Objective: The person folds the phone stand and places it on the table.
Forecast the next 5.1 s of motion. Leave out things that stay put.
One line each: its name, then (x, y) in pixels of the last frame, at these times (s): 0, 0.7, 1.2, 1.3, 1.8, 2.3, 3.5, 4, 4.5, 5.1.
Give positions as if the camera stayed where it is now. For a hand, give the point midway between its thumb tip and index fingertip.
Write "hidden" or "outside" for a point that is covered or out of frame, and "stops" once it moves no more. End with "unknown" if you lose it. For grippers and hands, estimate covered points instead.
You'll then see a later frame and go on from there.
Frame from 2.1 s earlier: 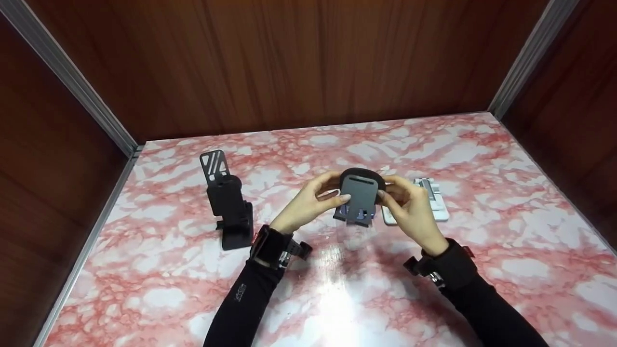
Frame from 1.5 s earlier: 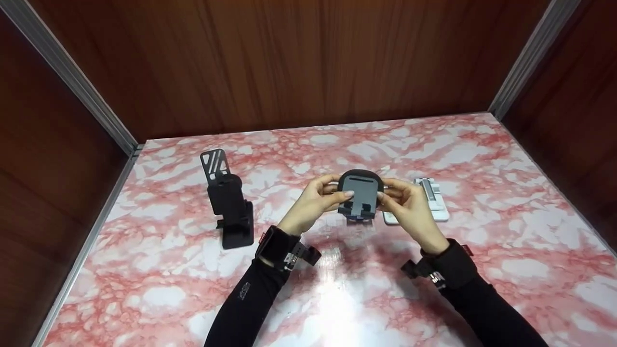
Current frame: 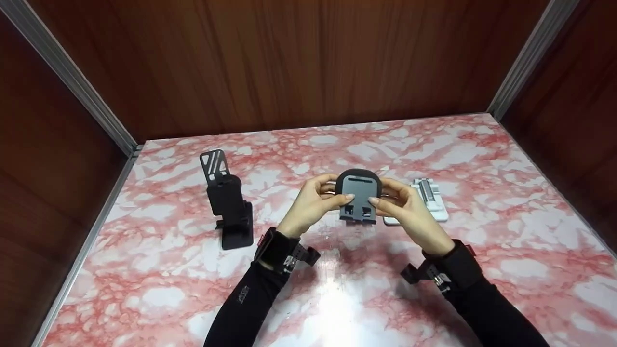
dark gray round folding phone stand: (358, 195) (358, 196) (358, 197) (358, 197) (358, 197) (358, 198) (337, 187) (323, 193) (320, 199) (318, 203)
left hand: (355, 186) (356, 187) (355, 188) (355, 188) (355, 189) (355, 189) (335, 179) (322, 183) (321, 189) (316, 191)

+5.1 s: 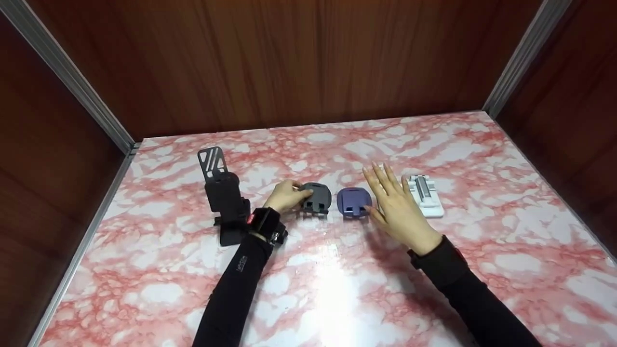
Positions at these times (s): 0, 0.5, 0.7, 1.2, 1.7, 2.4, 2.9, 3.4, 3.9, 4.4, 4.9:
left hand: (313, 188) (311, 187) (310, 187) (314, 181) (329, 179) (317, 198) (296, 198) (258, 181) (220, 176) (219, 186) (224, 193)

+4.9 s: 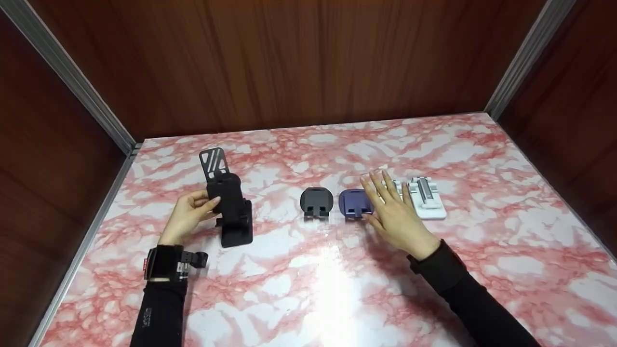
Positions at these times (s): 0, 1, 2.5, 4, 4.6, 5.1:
black rectangular folding phone stand: (231, 212) (259, 206) (330, 198) stops
left hand: (225, 194) (247, 190) (324, 178) (331, 169) stops
right hand: (368, 194) (363, 199) (352, 210) stops

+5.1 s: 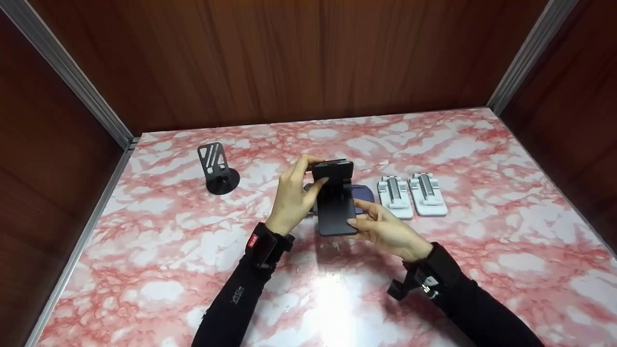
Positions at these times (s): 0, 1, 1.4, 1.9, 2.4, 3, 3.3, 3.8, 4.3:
black rectangular folding phone stand: (335, 196) (346, 193) (349, 192) (353, 184) stops
left hand: (331, 166) (345, 183) (352, 191) (340, 166) (343, 177) (346, 178) (346, 181) stops
right hand: (353, 207) (364, 187) (361, 191) (369, 187) (371, 187) (371, 186) (372, 186) (374, 188) (375, 190)

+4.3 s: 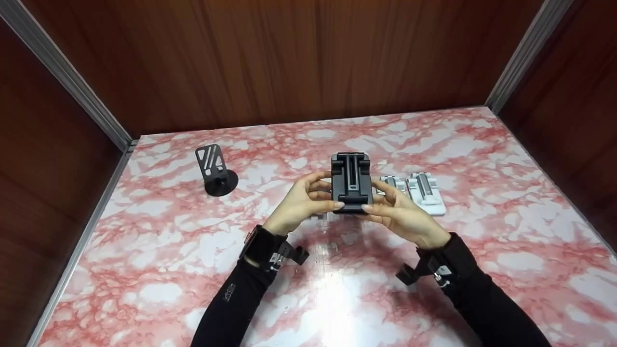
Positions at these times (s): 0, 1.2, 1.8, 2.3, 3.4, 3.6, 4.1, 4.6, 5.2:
black rectangular folding phone stand: (352, 183) (350, 183) (344, 173) (325, 170) (277, 193) (276, 197) (274, 200) stops
left hand: (344, 186) (347, 191) (338, 182) (317, 177) (275, 194) (274, 196) (271, 195) (272, 195) (248, 164)

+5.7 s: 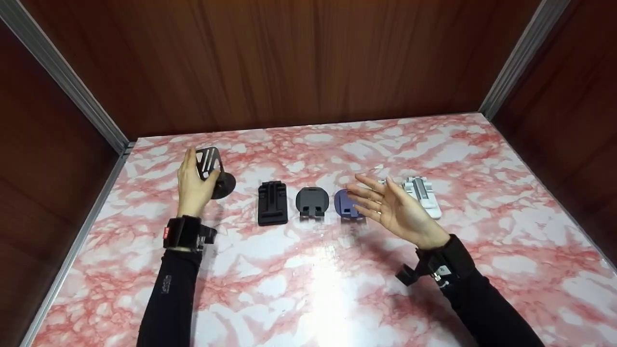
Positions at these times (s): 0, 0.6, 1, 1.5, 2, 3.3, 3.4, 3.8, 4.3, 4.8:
slotted metal phone stand with round base: (214, 173) (213, 173) (213, 172) (215, 169) (222, 158) (306, 174) (310, 175) (325, 180) (340, 182) (348, 185)
left hand: (209, 155) (206, 156) (208, 164) (211, 159) (217, 146) (305, 161) (309, 162) (322, 166) (338, 170) (345, 173)
right hand: (377, 175) (374, 176) (372, 177) (369, 179) (365, 182) (360, 188) (360, 189) unknown

